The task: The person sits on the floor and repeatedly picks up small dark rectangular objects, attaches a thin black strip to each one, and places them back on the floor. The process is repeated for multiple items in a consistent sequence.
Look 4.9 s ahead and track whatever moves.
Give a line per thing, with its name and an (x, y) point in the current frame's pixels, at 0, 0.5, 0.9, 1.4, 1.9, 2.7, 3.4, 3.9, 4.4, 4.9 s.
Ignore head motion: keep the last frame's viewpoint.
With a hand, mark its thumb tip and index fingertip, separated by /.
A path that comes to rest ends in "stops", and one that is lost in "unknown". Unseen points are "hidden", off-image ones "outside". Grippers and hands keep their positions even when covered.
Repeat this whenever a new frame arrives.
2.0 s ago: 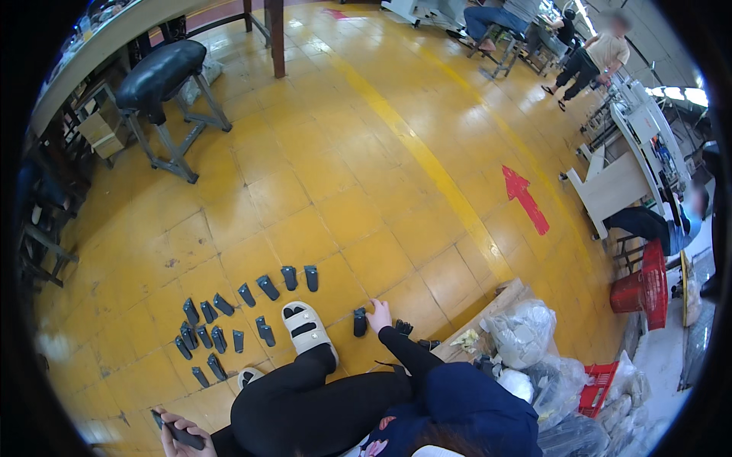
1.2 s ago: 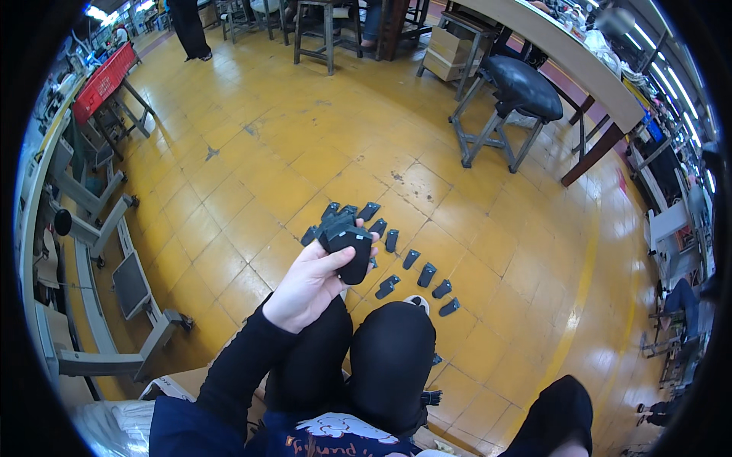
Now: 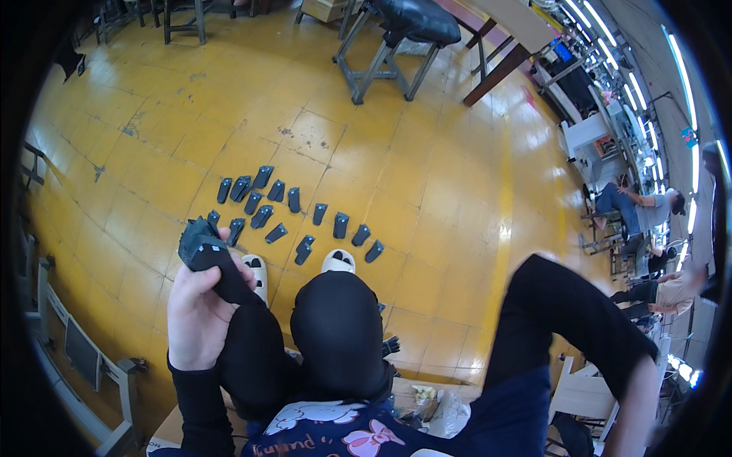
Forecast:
stack of dark fabric tabs: (212, 260) (261, 333) (270, 314) (241, 265) (260, 254) (270, 311) (306, 340) (300, 344) (235, 206) (249, 217)
dark fabric tab: hidden hidden (351, 217) (361, 235) stops
left hand: (212, 270)/(221, 232) (276, 340)/(284, 315) (266, 323)/(263, 290) (226, 258)/(241, 243) (256, 256)/(269, 242) (288, 344)/(278, 279) (300, 349)/(301, 320) (296, 356)/(299, 326) (234, 209)/(235, 208) (249, 220)/(249, 217)

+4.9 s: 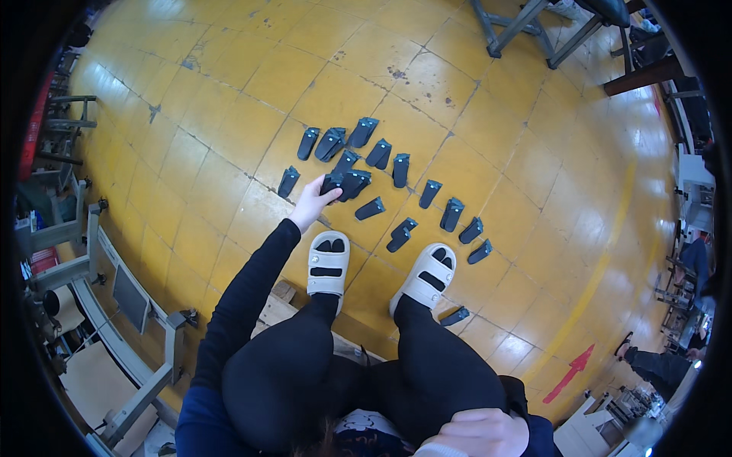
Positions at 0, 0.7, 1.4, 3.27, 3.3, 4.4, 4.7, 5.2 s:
stack of dark fabric tabs: (341, 185) (367, 263) (369, 260) (318, 213) (306, 216) (261, 221) (264, 224) (393, 228)
left hand: (341, 190)/(342, 185) (360, 269)/(365, 259) (362, 267)/(367, 256) (321, 220)/(319, 217) (312, 216)/(310, 214) (276, 224)/(260, 221) (266, 211)/(265, 210) (386, 224)/(399, 221)
right hand: outside/(429, 454) outside/(422, 449) outside/(417, 448) outside/(397, 444) outside/(397, 444) outside/(393, 441) outside/(394, 440) (420, 271)/(420, 258)

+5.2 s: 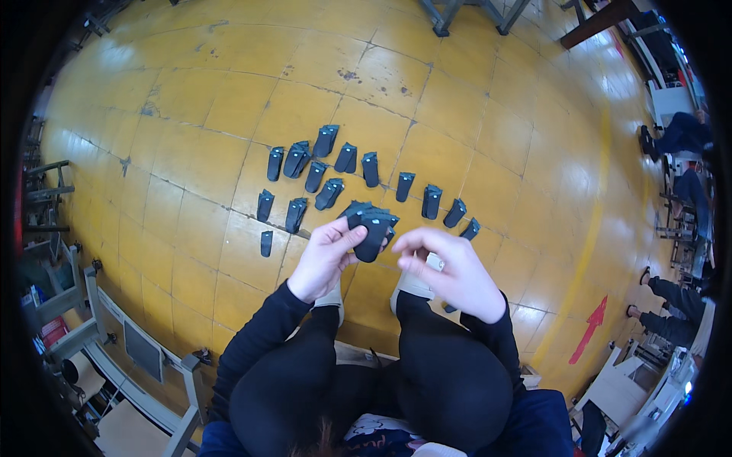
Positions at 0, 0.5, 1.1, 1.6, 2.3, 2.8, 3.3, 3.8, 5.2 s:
stack of dark fabric tabs: (371, 230) (374, 240) (364, 241) (360, 252) (361, 248) (355, 242) (345, 234) (348, 232) (344, 237)
dark fabric tab: hidden hidden hidden hidden hidden hidden (378, 250) (467, 233) (479, 236)
left hand: (362, 227)/(375, 221) (371, 242)/(376, 233) (365, 238)/(366, 228) (362, 242)/(368, 240) (354, 236)/(368, 239) (347, 230)/(359, 232) (336, 225)/(351, 224) (340, 228)/(355, 222) (336, 232)/(349, 226)
right hand: (403, 267)/(400, 255) (398, 243)/(407, 234) (384, 240)/(392, 238) (378, 249)/(386, 247) (377, 245)/(382, 238) (374, 240)/(376, 234) (388, 237)/(388, 232) (473, 238)/(478, 230) (484, 239)/(490, 237)

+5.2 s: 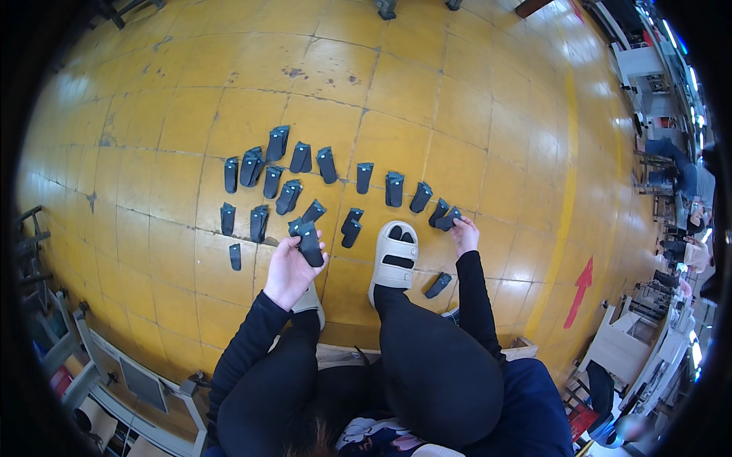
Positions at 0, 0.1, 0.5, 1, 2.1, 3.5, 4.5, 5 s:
stack of dark fabric tabs: (307, 241) (307, 242) (313, 242) (321, 246) (324, 248) (217, 234) (318, 245) (311, 248)
left hand: (297, 237)/(310, 229) (298, 237)/(311, 229) (304, 240)/(316, 229) (325, 250)/(328, 237) (320, 245)/(328, 236) (223, 226)/(222, 232) (332, 252)/(332, 240) (325, 254)/(324, 248)
right hand: (455, 219)/(461, 216) (448, 219)/(453, 216) (449, 194)/(449, 189) (342, 246)/(334, 233) (345, 249)/(345, 243) (365, 218)/(359, 211) (352, 242)/(347, 241) (344, 245)/(333, 245)

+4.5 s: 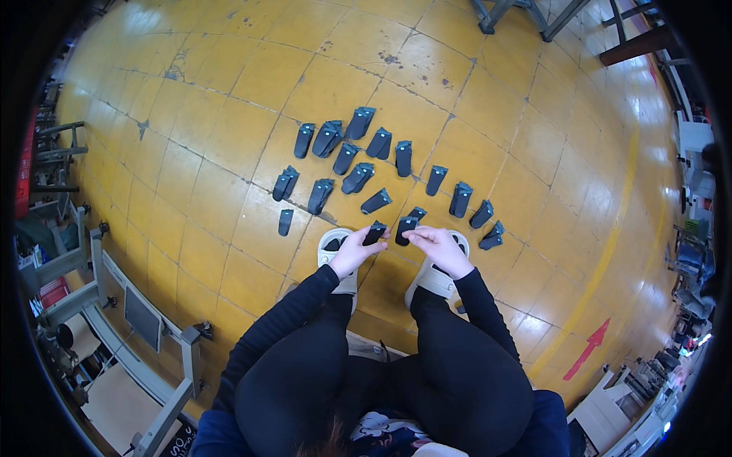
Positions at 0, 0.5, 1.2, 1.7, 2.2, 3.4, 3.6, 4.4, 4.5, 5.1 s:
stack of dark fabric tabs: (374, 233) (367, 234) (353, 227) (334, 216) (336, 210) (337, 142) (339, 176) (383, 243) stops
dark fabric tab: (405, 230) (392, 232) (376, 222) (356, 207) (359, 207) (368, 123) stops
left hand: (387, 244)/(388, 232) (380, 243)/(379, 238) (367, 233)/(364, 231) (349, 220)/(347, 217) (348, 216)/(347, 214) (333, 127)/(350, 134) (331, 163)/(351, 162) (383, 239)/(392, 235) (382, 240)/(390, 236) (382, 242)/(387, 229)
right hand: (410, 239)/(404, 237) (403, 240)/(391, 237) (410, 251)/(415, 258) (429, 245)/(436, 255) (430, 246)/(437, 256) (427, 248)/(435, 258) (426, 248)/(435, 256) (402, 235)/(407, 232) stops

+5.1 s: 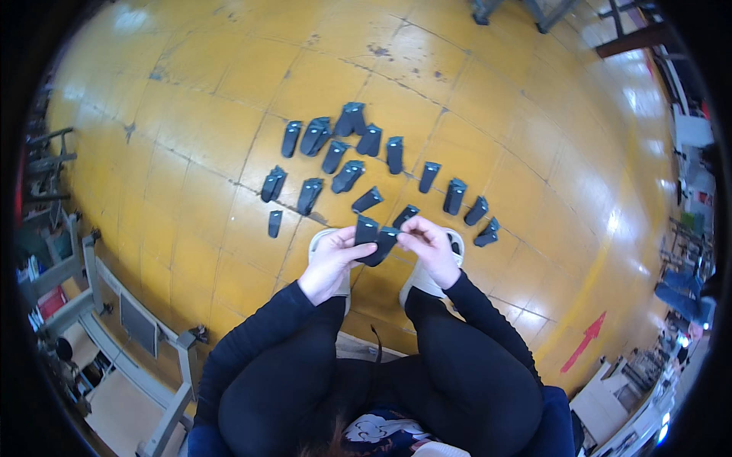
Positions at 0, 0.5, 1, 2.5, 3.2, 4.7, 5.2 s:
stack of dark fabric tabs: (373, 241) (361, 257) (354, 257) (323, 240) (311, 188) (356, 286) (354, 279)
dark fabric tab: (383, 244) (369, 264) (376, 266) (343, 224) (331, 175) (350, 123) (348, 119)
left hand: (372, 245)/(377, 231) (364, 260)/(363, 248) (368, 265)/(366, 256) (336, 236)/(336, 239) (324, 188)/(323, 187) (353, 290)/(358, 283) (352, 283)/(357, 272)
right hand: (398, 237)/(400, 236) (379, 256)/(380, 254) (387, 257)/(389, 257) (415, 254)/(416, 252) (416, 251)/(416, 249) (352, 132)/(354, 126) (357, 125)/(353, 126)

